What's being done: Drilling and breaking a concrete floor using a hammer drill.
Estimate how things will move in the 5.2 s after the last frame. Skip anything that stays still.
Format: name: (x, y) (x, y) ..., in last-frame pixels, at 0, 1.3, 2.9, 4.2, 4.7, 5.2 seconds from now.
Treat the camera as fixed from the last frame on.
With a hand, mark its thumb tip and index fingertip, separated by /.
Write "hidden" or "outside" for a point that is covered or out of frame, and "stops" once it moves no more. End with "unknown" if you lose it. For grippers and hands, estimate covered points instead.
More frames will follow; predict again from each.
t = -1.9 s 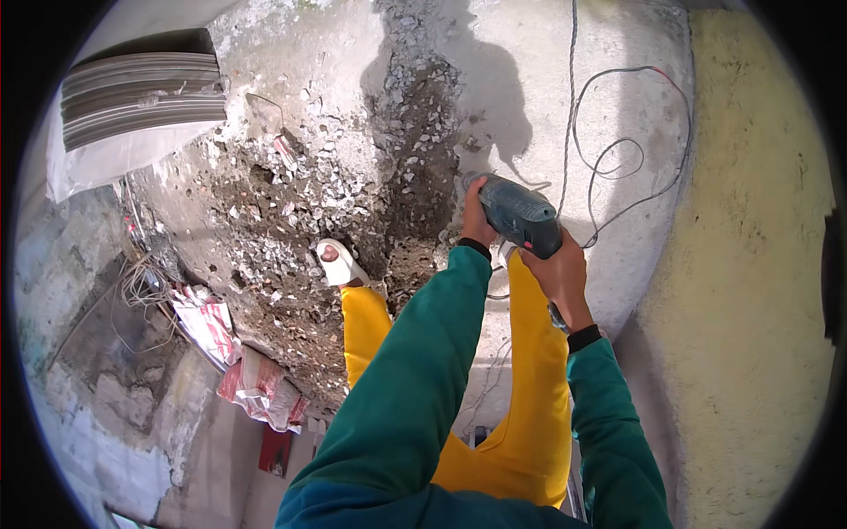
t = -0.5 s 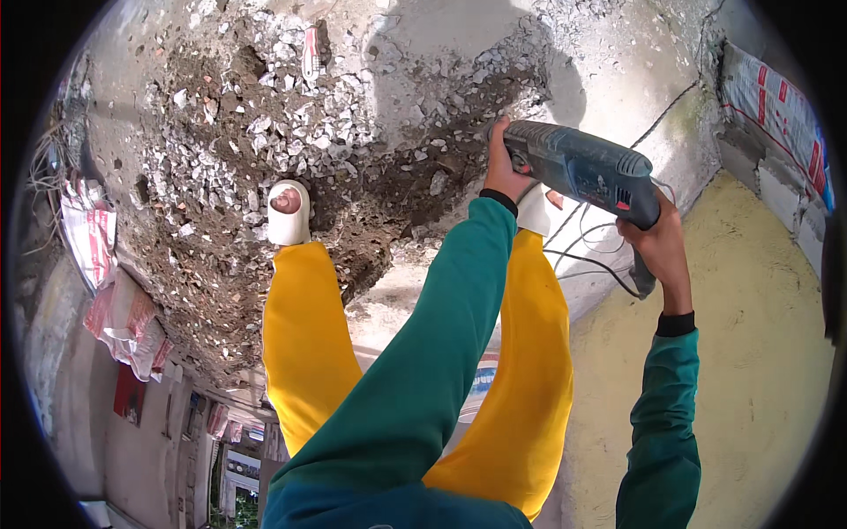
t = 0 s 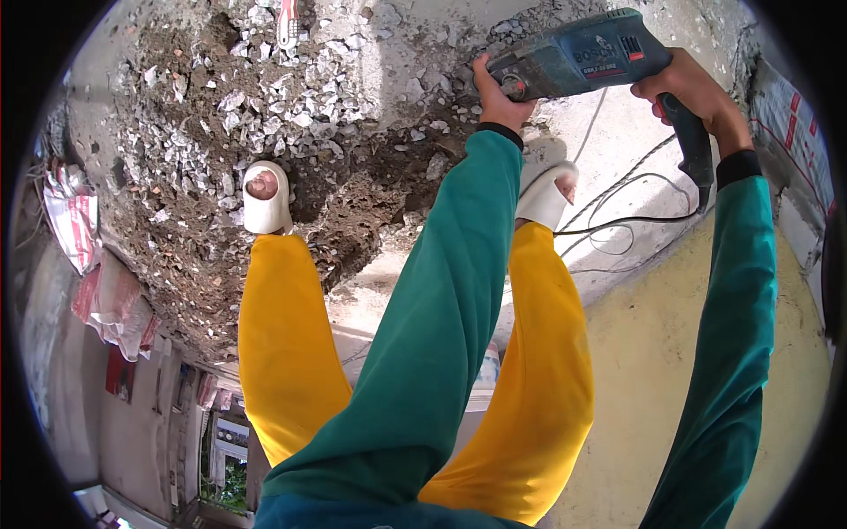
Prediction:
blue-grey corded hammer drill: (590, 60) (639, 79) (639, 97) (605, 466) (592, 438) (602, 446)
left hand: (483, 51)/(505, 50) (519, 47)/(547, 50) (544, 50)/(551, 44) (519, 437)/(536, 409) (528, 388)/(553, 375) (539, 373)/(567, 357)
right hand: (637, 96)/(644, 96) (673, 112)/(693, 128) (678, 130)/(690, 146) (628, 506)/(655, 473) (601, 484)/(624, 459) (600, 499)/(616, 485)

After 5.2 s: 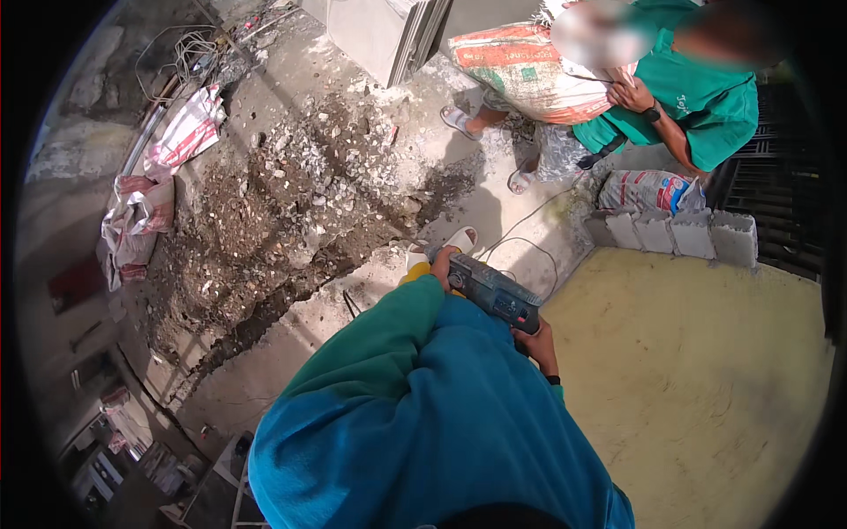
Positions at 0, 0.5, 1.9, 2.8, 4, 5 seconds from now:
blue-grey corded hammer drill: (495, 292) (495, 290) (507, 155) (496, 212) (497, 202) (512, 234)
left hand: (449, 245)/(464, 253) (450, 246)/(463, 256) (478, 163)/(489, 166) (459, 202)/(470, 207) (463, 193)/(474, 200) (456, 203)/(456, 221)
right hand: (512, 330)/(518, 315) (516, 331)/(523, 317) (520, 142)/(534, 153) (507, 206)/(516, 208) (514, 206)/(522, 207) (540, 228)/(544, 241)

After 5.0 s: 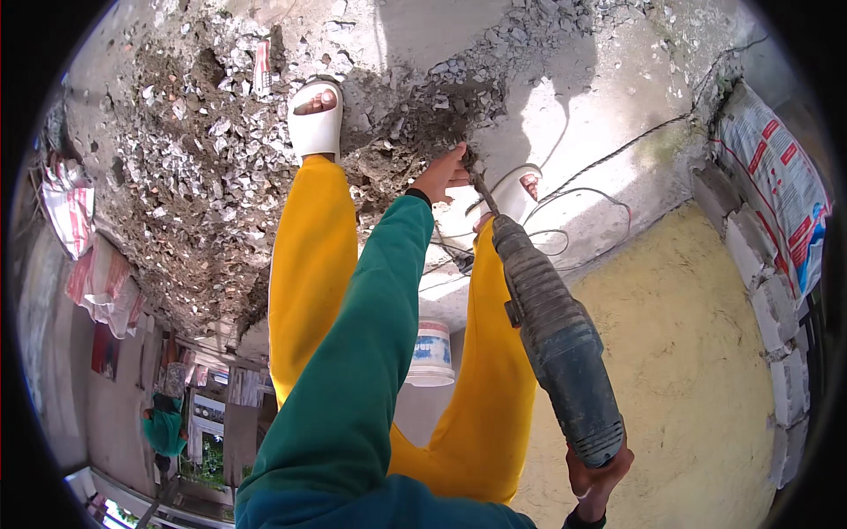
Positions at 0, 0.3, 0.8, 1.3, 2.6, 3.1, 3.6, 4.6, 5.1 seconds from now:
blue-grey corded hammer drill: (562, 346) (586, 364) (565, 302) (587, 130) (525, 105) (468, 216) (607, 202) (534, 216) (597, 145)
left hand: (465, 145)/(469, 164) (413, 183)/(410, 195) (484, 196)/(532, 213) (506, 74)/(521, 85) (445, 81)/(468, 88) (408, 153)/(435, 163) (527, 105)/(547, 125) (458, 158)/(486, 165) (511, 71)/(531, 84)
right hand: (591, 439)/(600, 409) (590, 460)/(614, 436) (581, 391)/(600, 361) (614, 180)/(624, 165) (552, 139)/(563, 131) (493, 268)/(511, 227) (621, 267)/(645, 252) (561, 261)/(589, 234) (617, 187)/(633, 188)

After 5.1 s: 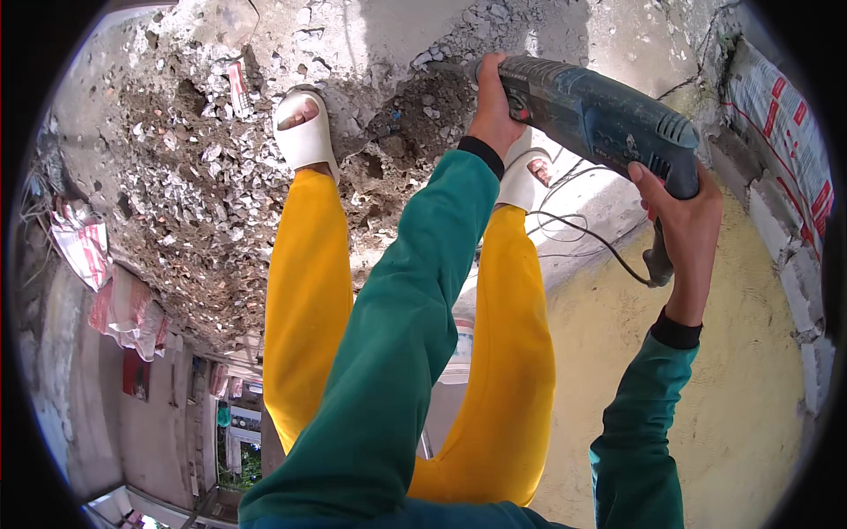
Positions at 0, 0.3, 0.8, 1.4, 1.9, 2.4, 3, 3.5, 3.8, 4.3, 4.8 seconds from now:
blue-grey corded hammer drill: (602, 120) (555, 98) (598, 250) (608, 48) (489, 242) (530, 187) (593, 205) (618, 49) (595, 11) (501, 63) (573, 213)
left hand: (497, 52)/(522, 63) (468, 49)/(492, 60) (520, 143)/(543, 161) (508, 19)/(536, 29) (416, 162)/(450, 173) (493, 95)/(531, 132) (527, 81)/(539, 113) outside/(560, 19) outside (471, 24)/(495, 64) (521, 89)/(536, 124)
right hand: (628, 167)/(647, 166) (575, 128)/(601, 133) (607, 329)/(634, 296) (638, 70)/(660, 90) (522, 313)/(550, 268) (542, 282)/(592, 237) (629, 278)/(645, 245) (695, 82)/(699, 109) (677, 48)/(675, 60) (549, 130)/(574, 109) (601, 313)/(637, 268)

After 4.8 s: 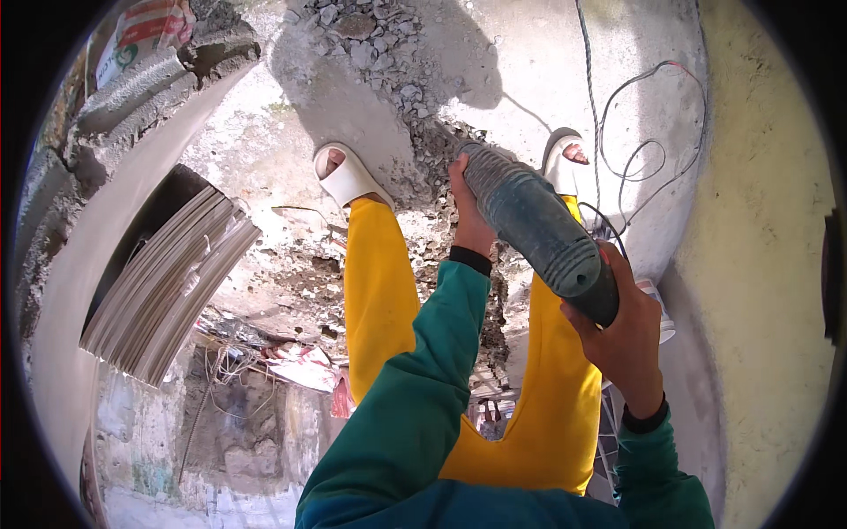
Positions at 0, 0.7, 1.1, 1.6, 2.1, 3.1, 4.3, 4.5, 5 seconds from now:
blue-grey corded hammer drill: (536, 225) (377, 132) (475, 188) (544, 242) (488, 254) (566, 148) (547, 223) (535, 199) (448, 211)
left hand: (456, 153)/(495, 155) (402, 127)/(419, 109) (433, 137)/(459, 134) (502, 162)/(525, 170) (466, 167)/(497, 172) (486, 93)/(506, 104) (477, 137)/(505, 141) (472, 116)/(501, 121) (429, 120)/(474, 131)
right hand: (568, 307)/(598, 243) (351, 177)/(355, 130) (487, 258)/(517, 201) (549, 324)/(593, 277) (493, 343)/(529, 291) (588, 202)/(616, 152) (571, 322)/(603, 255) (564, 299)/(598, 224) (469, 305)/(473, 233)

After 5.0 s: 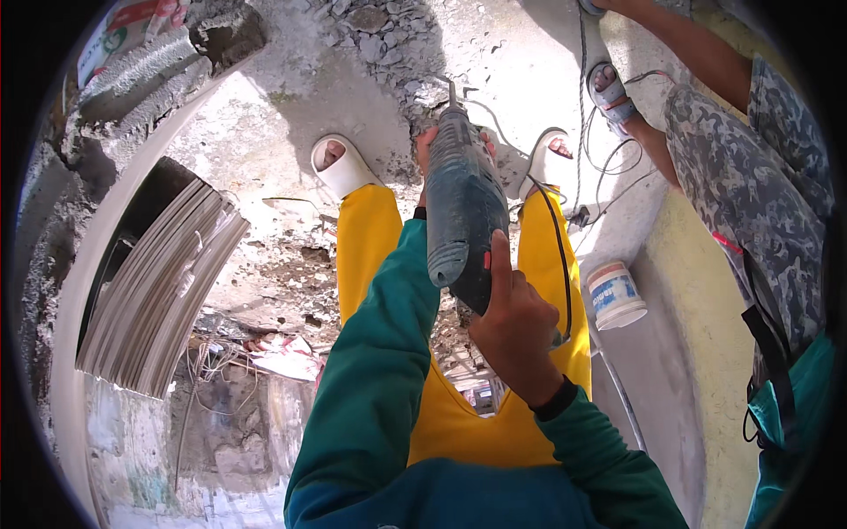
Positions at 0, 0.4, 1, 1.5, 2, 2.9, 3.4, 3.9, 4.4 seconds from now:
blue-grey corded hammer drill: (463, 209) (502, 164) (492, 17) outside (482, 195) outside outside outside (567, 168)
left hand: (440, 120)/(482, 134) (453, 96)/(484, 101) (424, 49)/(449, 34) (409, 32)/(434, 9) (430, 147)/(472, 129) (363, 0)/outside (339, 16)/outside (381, 21)/outside (456, 119)/(487, 110)
right hand: (487, 292)/(497, 232) (548, 246)/(559, 168) (550, 30)/outside outside (532, 255)/(502, 199) outside outside outside (605, 235)/(625, 172)

